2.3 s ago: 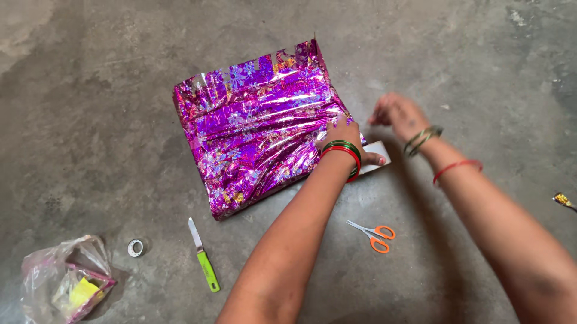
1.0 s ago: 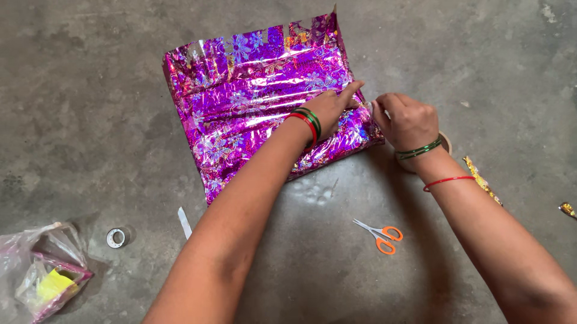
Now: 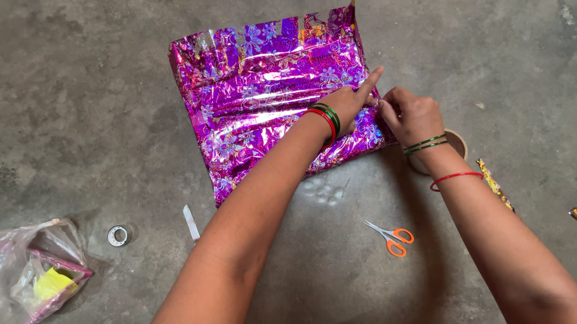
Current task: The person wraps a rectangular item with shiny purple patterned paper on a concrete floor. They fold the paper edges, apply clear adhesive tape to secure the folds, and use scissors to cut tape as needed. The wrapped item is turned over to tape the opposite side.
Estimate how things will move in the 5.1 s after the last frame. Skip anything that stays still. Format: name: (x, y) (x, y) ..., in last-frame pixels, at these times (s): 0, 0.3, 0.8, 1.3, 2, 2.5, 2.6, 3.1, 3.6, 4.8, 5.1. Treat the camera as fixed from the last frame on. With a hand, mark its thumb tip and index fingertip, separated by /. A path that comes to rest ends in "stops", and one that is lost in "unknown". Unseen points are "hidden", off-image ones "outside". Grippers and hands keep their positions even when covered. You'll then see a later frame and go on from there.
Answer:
package in shiny purple patterned paper: (275, 97) (274, 96) (275, 94) (274, 96) (277, 97) (289, 98) (292, 101) (296, 105) (303, 133) stops
large roll of clear tape: (440, 151) (440, 151) (440, 151) (440, 151) (440, 151) (440, 151) (440, 151) (440, 151) (440, 151) (399, 160) (389, 146)
left hand: (345, 120)/(380, 66) (346, 118)/(377, 62) (349, 114)/(380, 66) (348, 114)/(380, 66) (352, 103)/(381, 69) (362, 157)/(368, 120) (371, 162)/(369, 121) (394, 164)/(377, 116) (375, 168)/(366, 120) (391, 191)/(387, 173) (363, 209)/(369, 178)
right hand: (381, 103)/(388, 101) (372, 109)/(375, 106) (367, 117)/(370, 113) (364, 118)/(372, 117) (367, 131)/(358, 118) (366, 137)/(361, 122) (368, 143)/(362, 122) (392, 127)/(401, 86) (373, 140)/(385, 94) (415, 204)/(415, 188) (396, 229)/(435, 135)

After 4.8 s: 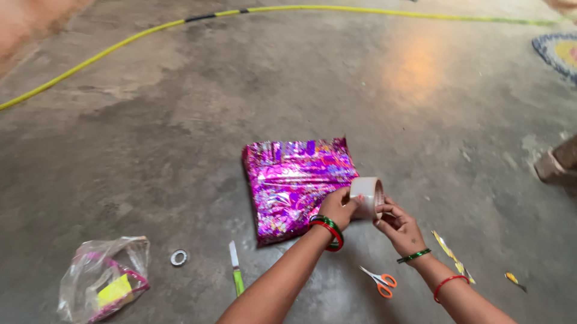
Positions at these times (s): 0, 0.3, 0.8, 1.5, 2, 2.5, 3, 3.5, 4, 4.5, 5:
large roll of clear tape: (366, 197) (357, 165) (320, 128) (304, 155) (290, 165) (290, 163) (289, 175) (301, 195) (293, 199) (294, 212) (303, 215)
left hand: (362, 197)/(359, 193) (349, 177)/(350, 167) (305, 141)/(307, 123) (291, 164)/(295, 147) (296, 183)/(298, 166) (302, 189)/(304, 172) (300, 181)/(297, 166) (313, 197)/(310, 162) (309, 199)/(293, 181) (307, 220)/(297, 205) (320, 223)/(307, 209)
right hand: (379, 224)/(377, 214) (364, 190)/(373, 151) (325, 134)/(337, 113) (307, 169)/(314, 128) (312, 161)/(314, 151) (318, 162)/(320, 161) (310, 169)/(322, 145) (322, 164)/(343, 137) (324, 173)/(346, 145) (325, 173)/(347, 144) (335, 170)/(357, 148)

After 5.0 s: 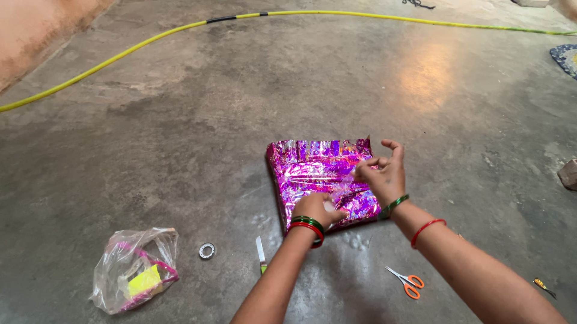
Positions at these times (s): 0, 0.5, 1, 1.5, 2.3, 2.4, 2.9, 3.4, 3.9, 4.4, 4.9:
large roll of clear tape: (328, 208) (320, 219) (309, 255) (289, 238) (314, 232) (323, 232) (391, 229) (453, 226) (425, 217) (425, 217) (416, 220)
orange-handled scissors: (408, 283) (408, 283) (408, 283) (408, 283) (395, 267) (393, 270) (404, 284) (433, 275) (429, 258) (443, 220) (444, 219)
left hand: (345, 217)/(330, 204) (341, 227)/(321, 216) (328, 238)/(306, 224) (340, 217)/(341, 203) (338, 197)/(343, 187) (345, 201)/(347, 183) (455, 197)/(456, 193) (437, 229)/(429, 226) (410, 213)/(413, 207) (419, 205)/(416, 192) (393, 211)/(395, 209)
right hand: (361, 165)/(382, 144) (360, 168)/(376, 148) (353, 197)/(355, 193) (341, 203)/(339, 200) (399, 269)/(398, 258) (396, 272)/(393, 260) (407, 289)/(407, 280) (428, 283)/(438, 280) (422, 263)/(419, 260) (430, 222)/(434, 209) (432, 222)/(434, 205)

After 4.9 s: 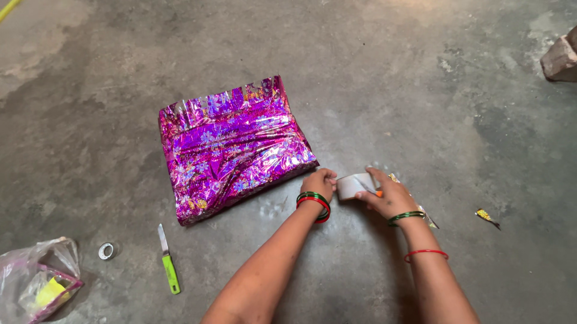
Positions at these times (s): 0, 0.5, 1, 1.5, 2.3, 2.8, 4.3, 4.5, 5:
large roll of clear tape: (356, 186) (365, 185) (372, 181) (373, 173) (383, 172) (394, 171) (384, 174) stops
orange-handled scissors: (373, 191) (383, 197) (386, 195) (380, 189) (398, 203) (375, 191) (364, 194) (365, 193) (367, 198)
left hand: (330, 179)/(335, 175) (363, 185)/(348, 170) (369, 181)/(357, 171) (357, 170)/(353, 170) (349, 165)/(354, 164) (356, 178)/(361, 177) (343, 181)/(346, 186) (344, 181)/(346, 187) (343, 179)/(347, 182)
right hand: (359, 196)/(369, 171) (367, 202)/(383, 174) (375, 199)/(387, 177) (370, 193)/(384, 169) (404, 205)/(398, 193) (375, 199)/(381, 184) (369, 196)/(351, 198) (369, 195)/(352, 198) (366, 201)/(357, 204)

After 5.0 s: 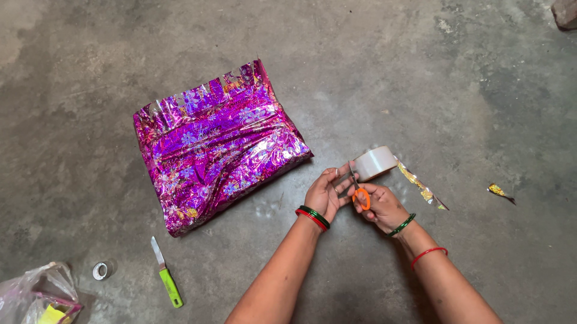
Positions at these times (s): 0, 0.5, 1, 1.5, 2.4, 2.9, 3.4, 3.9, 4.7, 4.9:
orange-handled scissors: (359, 192) (366, 187) (362, 187) (365, 184) (364, 185) (369, 179) (359, 219) (337, 232) stops
left hand: (333, 171)/(337, 175) (340, 173)/(343, 176) (338, 168)/(341, 172) (335, 165)/(338, 171) (336, 166)/(339, 172) (338, 166)/(342, 172) (335, 168)/(337, 170) (300, 185)/(303, 187) (243, 185)/(227, 175) (238, 178)/(221, 170)
right hand: (359, 193)/(351, 195) (369, 184)/(357, 191) (370, 182)/(350, 191) (373, 180)/(353, 189) (371, 185)/(354, 189) (377, 174)/(360, 184) (366, 227)/(367, 221) (315, 187)/(313, 179) (289, 165)/(290, 164) (280, 165)/(283, 163)

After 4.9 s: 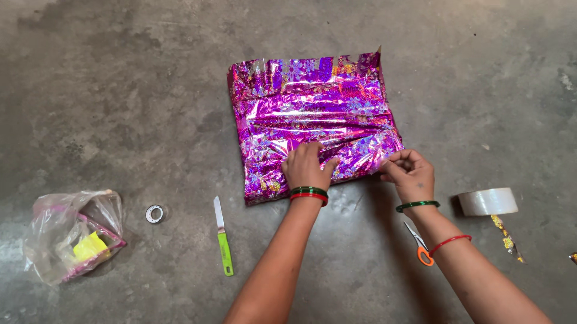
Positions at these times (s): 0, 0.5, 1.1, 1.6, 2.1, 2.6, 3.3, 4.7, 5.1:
package in shiny purple patterned paper: (312, 124) (316, 121) (317, 118) (318, 118) (317, 118) (315, 117) (315, 117) (316, 136) (316, 136)
left hand: (337, 161)/(320, 147) (333, 154)/(322, 150) (335, 149)/(322, 140) (335, 151)/(323, 143) (334, 150)/(324, 142) (334, 149)/(323, 139) (330, 148)/(317, 132) (436, 238)/(433, 226) (463, 236)/(461, 222)
right hand: (386, 161)/(389, 159) (369, 143)/(387, 127) (350, 142)/(353, 115) (347, 147)/(359, 119) (348, 141)/(362, 123) (345, 139)/(347, 130) (332, 169)/(336, 133) (494, 235)/(497, 236) (520, 203)/(517, 203)

